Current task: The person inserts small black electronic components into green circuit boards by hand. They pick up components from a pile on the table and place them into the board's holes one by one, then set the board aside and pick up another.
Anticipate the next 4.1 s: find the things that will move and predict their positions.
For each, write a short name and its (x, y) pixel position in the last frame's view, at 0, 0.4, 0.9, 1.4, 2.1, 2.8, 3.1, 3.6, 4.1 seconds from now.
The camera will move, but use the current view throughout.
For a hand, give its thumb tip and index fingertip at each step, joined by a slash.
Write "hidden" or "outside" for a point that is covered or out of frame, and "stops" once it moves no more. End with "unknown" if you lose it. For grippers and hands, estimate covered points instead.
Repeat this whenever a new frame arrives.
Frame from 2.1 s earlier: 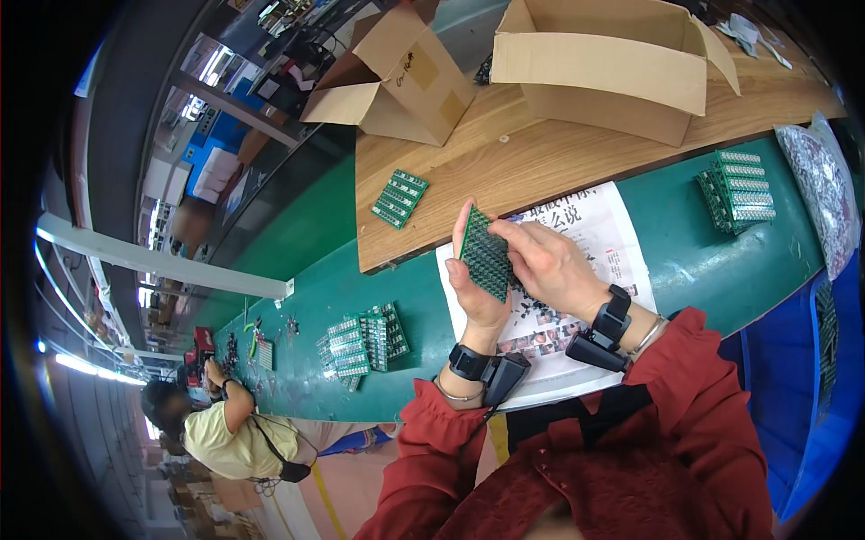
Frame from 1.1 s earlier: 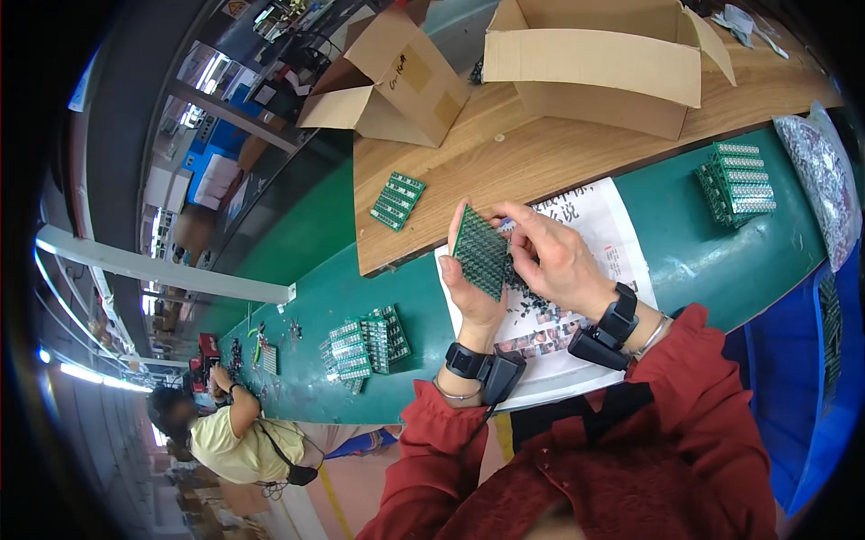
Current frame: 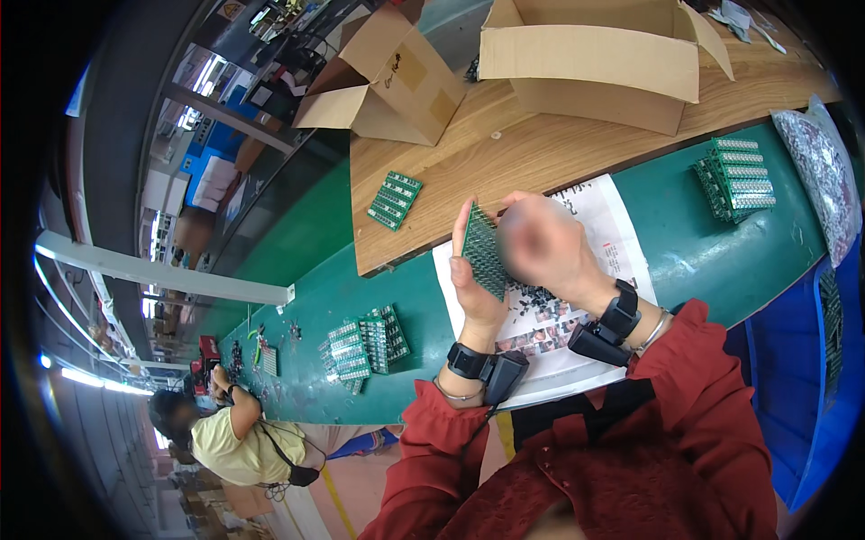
green circuit board: (484, 251) (491, 251) (498, 252) (505, 252) (493, 250) (482, 249) (490, 252) (481, 249) (479, 249)
left hand: (448, 261)/(473, 203) (454, 257)/(482, 199) (476, 263)/(489, 202) (497, 268)/(492, 204) (463, 261)/(483, 202) (451, 255)/(468, 200) (458, 261)/(485, 202) (441, 255)/(465, 199) (427, 254)/(469, 200)
right hand: (516, 245)/(507, 202) (513, 241)/(504, 189) (520, 237)/(510, 203) (519, 229)/(507, 190) (510, 237)/(502, 182) (518, 229)/(513, 191) (505, 244)/(493, 195) stops

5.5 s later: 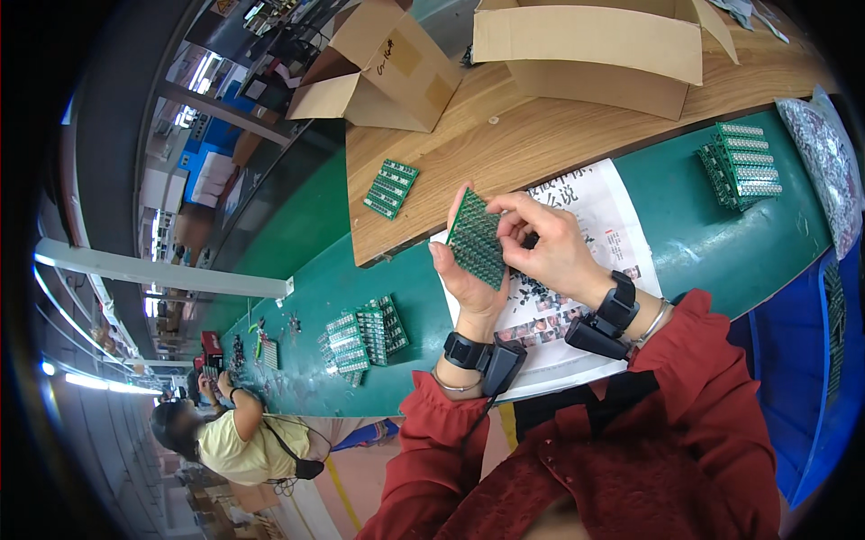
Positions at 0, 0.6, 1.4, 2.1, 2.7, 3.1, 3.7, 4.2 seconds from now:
left hand: (420, 246)/(464, 187) (401, 243)/(451, 189) (410, 243)/(456, 187) (421, 244)/(461, 188) (429, 238)/(465, 186) (451, 238)/(473, 185) (445, 242)/(470, 185) (462, 244)/(478, 184)

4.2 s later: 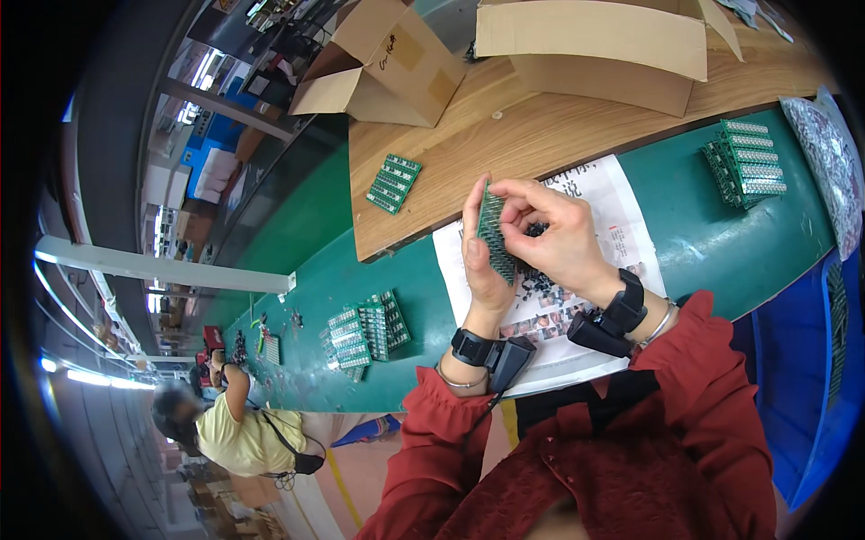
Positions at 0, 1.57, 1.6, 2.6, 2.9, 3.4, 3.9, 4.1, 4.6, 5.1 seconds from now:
green circuit board: (493, 231) (490, 233) (489, 233) (473, 229) (477, 229) (473, 230) (468, 229) (461, 228) (466, 226) (470, 228)
left hand: (465, 239)/(480, 179) (451, 238)/(477, 180) (451, 238)/(476, 180) (416, 236)/(456, 182) (421, 236)/(464, 181) (413, 238)/(460, 180) (406, 237)/(458, 181) (397, 237)/(448, 181) (408, 244)/(450, 182) (422, 244)/(448, 185)
right hand: (507, 228)/(494, 186) (501, 232)/(488, 186) (501, 232)/(487, 186) (504, 233)/(489, 193) (501, 240)/(485, 207) (500, 246)/(485, 216) (501, 247)/(485, 219) (506, 241)/(490, 209) (502, 250)/(485, 222) (499, 249)/(480, 216)

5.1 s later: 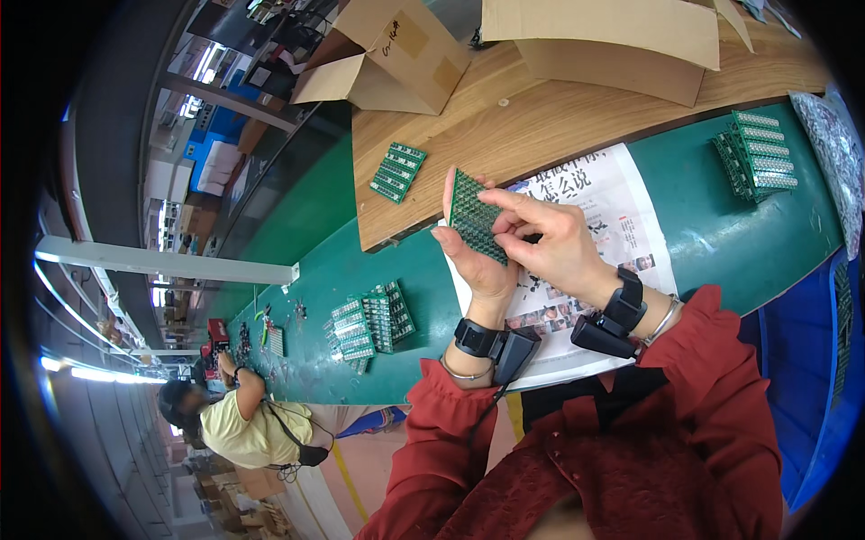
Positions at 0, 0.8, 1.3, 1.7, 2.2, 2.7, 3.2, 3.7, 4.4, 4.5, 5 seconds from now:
left hand: (426, 233)/(453, 173) (447, 242)/(463, 170) (456, 244)/(466, 168) (454, 239)/(467, 170) (467, 244)/(474, 167) (474, 240)/(477, 166) (441, 232)/(476, 167) (469, 224)/(472, 166) (433, 222)/(461, 171) stops
right hand: (506, 238)/(486, 204) (506, 234)/(489, 205) (503, 231)/(488, 194) (507, 224)/(492, 186) (507, 223)/(492, 190) (508, 221)/(494, 192) (503, 230)/(483, 181) (504, 231)/(492, 200) (506, 230)/(489, 193) (505, 228)/(489, 189) (502, 235)/(488, 204)

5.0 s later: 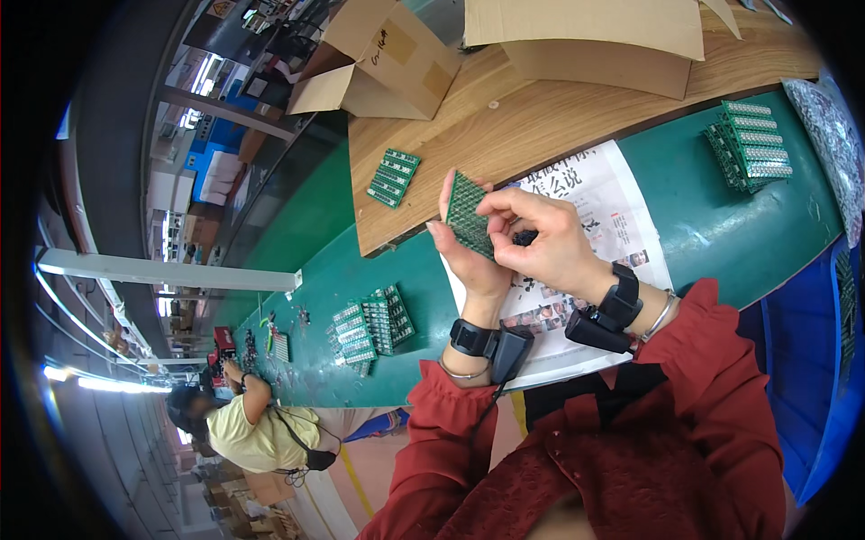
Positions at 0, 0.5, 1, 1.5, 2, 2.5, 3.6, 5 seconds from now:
left hand: (424, 224)/(456, 172) (420, 227)/(454, 172) (419, 229)/(454, 172) (406, 230)/(450, 172) (403, 232)/(446, 175) (410, 236)/(437, 181) (452, 230)/(454, 175) (465, 226)/(468, 172)
right hand: (494, 235)/(479, 206) (497, 239)/(481, 213) (498, 246)/(478, 219) (504, 245)/(485, 219) (503, 242)/(483, 206) (502, 250)/(485, 224) (502, 242)/(481, 210) (502, 228)/(489, 184)

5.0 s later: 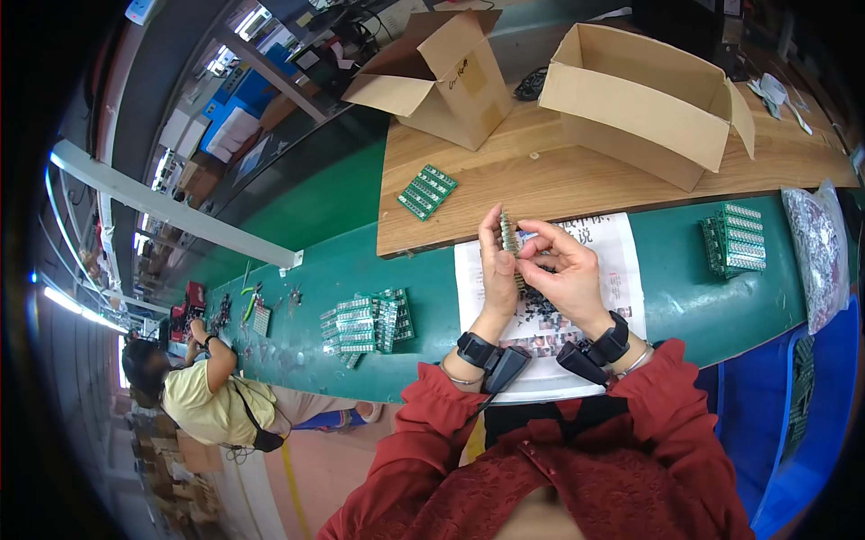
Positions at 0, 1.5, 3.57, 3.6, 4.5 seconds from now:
green circuit board: (510, 246) (485, 243) (542, 235) (537, 237) (544, 237)
left hand: (497, 255)/(499, 208) (427, 236)/(486, 202) (500, 227)/(501, 226) (499, 228)/(501, 226) (536, 236)/(529, 232)
right hand: (521, 264)/(521, 225) (524, 267)/(518, 239) (551, 242)/(561, 207) (553, 241)/(560, 211) (563, 245)/(562, 227)

